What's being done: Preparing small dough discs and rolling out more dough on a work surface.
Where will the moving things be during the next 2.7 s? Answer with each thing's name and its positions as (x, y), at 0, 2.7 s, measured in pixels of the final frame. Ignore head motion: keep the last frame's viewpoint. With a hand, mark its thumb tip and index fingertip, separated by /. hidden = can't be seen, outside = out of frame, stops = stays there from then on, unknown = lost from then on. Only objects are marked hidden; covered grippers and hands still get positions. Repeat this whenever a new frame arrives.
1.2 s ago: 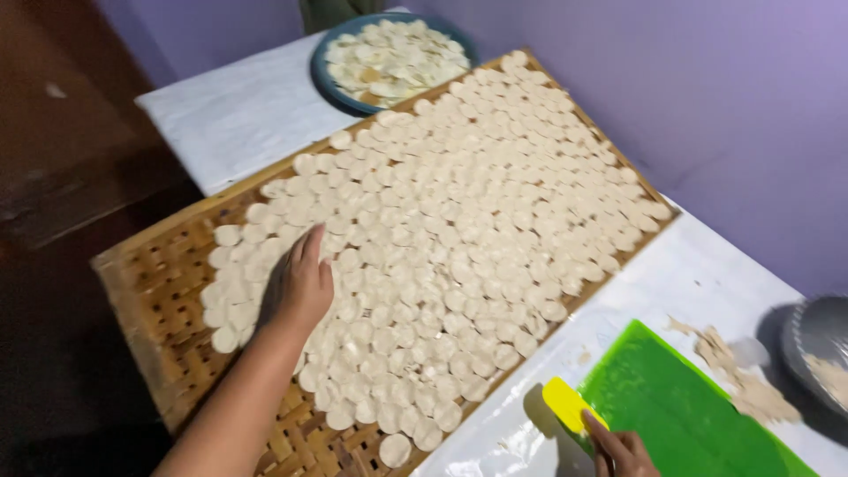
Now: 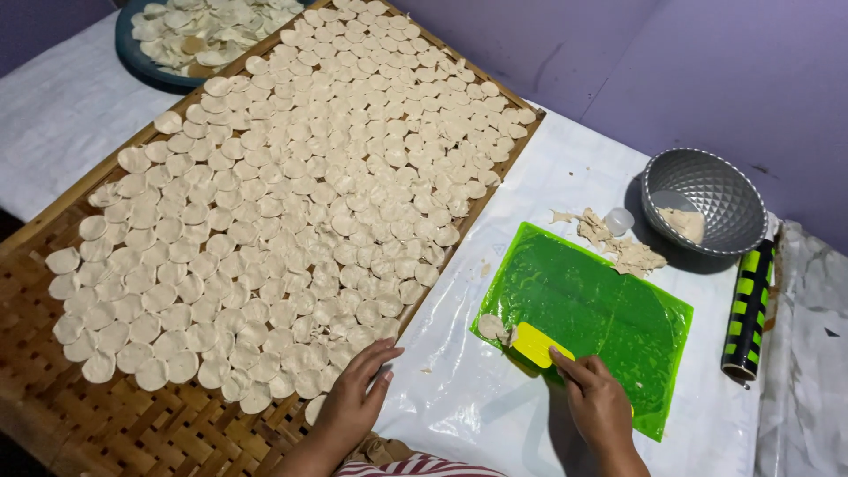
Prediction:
yellow plastic spatula: (545, 350) (533, 314)
left hand: (389, 370)/(404, 346) (144, 235)/(102, 191)
right hand: (566, 376)/(553, 351) (563, 334)/(552, 316)

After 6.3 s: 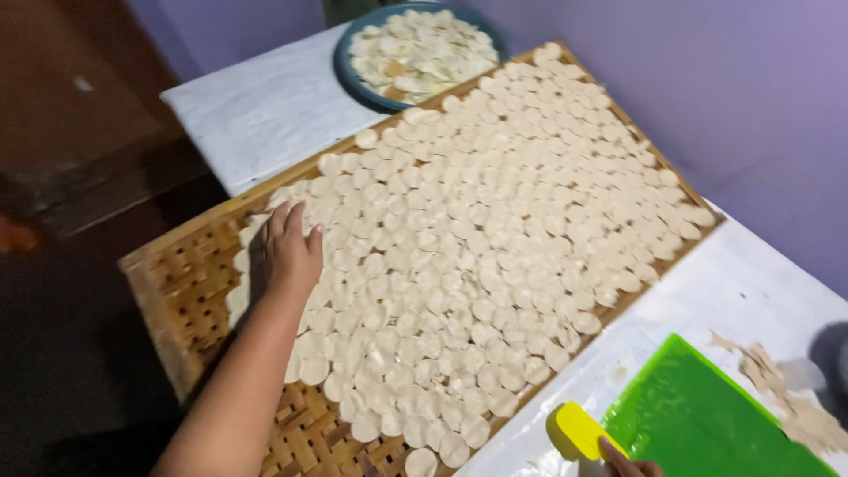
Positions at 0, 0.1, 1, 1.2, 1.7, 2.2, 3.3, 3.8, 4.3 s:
yellow plastic spatula: hidden (612, 451) (833, 475) (815, 466) (821, 473) (823, 456) (760, 474) outside outside
piece of dough: (787, 401) (787, 401) (787, 401) (783, 417) (773, 427) (700, 436) (748, 436) (793, 473) (793, 473)
left hand: (320, 230)/(303, 204) (377, 248)/(369, 221) (623, 466)/(630, 438) (628, 463)/(630, 429) (616, 450)/(611, 418) (586, 446)/(587, 415) (617, 450)/(611, 415) stops

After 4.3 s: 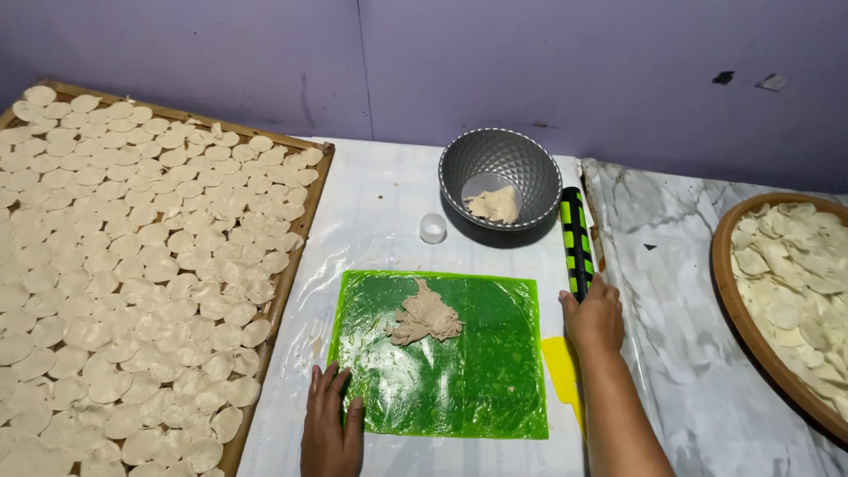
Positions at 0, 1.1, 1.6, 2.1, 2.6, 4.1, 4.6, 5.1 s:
black and green striped rolling pin: (579, 257) (432, 293) (424, 323) (427, 347) (429, 310) (421, 387) (427, 350) (423, 384)
left hand: (355, 396)/(344, 370) (385, 266)/(381, 234) (378, 324)/(373, 296) (382, 352)/(374, 318) (392, 273)/(382, 248) (355, 391)/(372, 358) (388, 322)/(378, 292) (383, 383)/(374, 347)
right hand: (565, 298)/(599, 277) (466, 263)/(475, 246) (457, 327)/(476, 291) (459, 358)/(485, 318) (457, 274)/(472, 250) (475, 408)/(469, 364) (457, 321)/(471, 287) (456, 388)/(474, 343)

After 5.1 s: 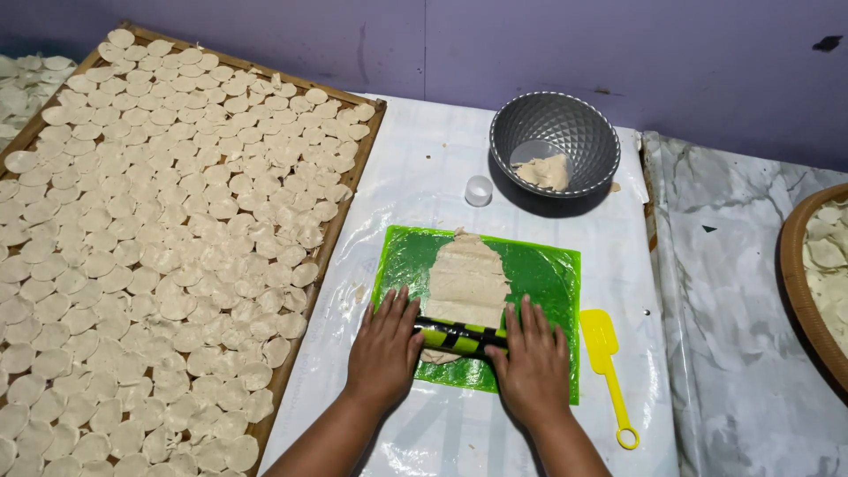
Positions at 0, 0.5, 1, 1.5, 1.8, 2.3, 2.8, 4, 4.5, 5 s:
black and green striped rolling pin: (458, 338) (463, 328) (470, 280) (458, 338) (459, 328) (467, 267) (463, 277) (462, 291) (451, 323) (449, 360)
left hand: (420, 333)/(413, 298) (426, 311)/(417, 278) (431, 224)/(418, 191) (420, 342)/(413, 301) (424, 328)/(416, 286) (436, 207)/(417, 179) (431, 273)/(424, 242) (432, 229)/(416, 201) (421, 303)/(408, 267) (411, 381)/(400, 334)
right hand: (490, 347)/(512, 306) (493, 325)/(517, 288) (502, 226)/(518, 203) (487, 353)/(505, 311) (484, 341)/(504, 297) (498, 219)/(514, 198) (479, 283)/(502, 248) (499, 243)/(520, 219) (480, 313)/(500, 278) (476, 391)/(506, 343)

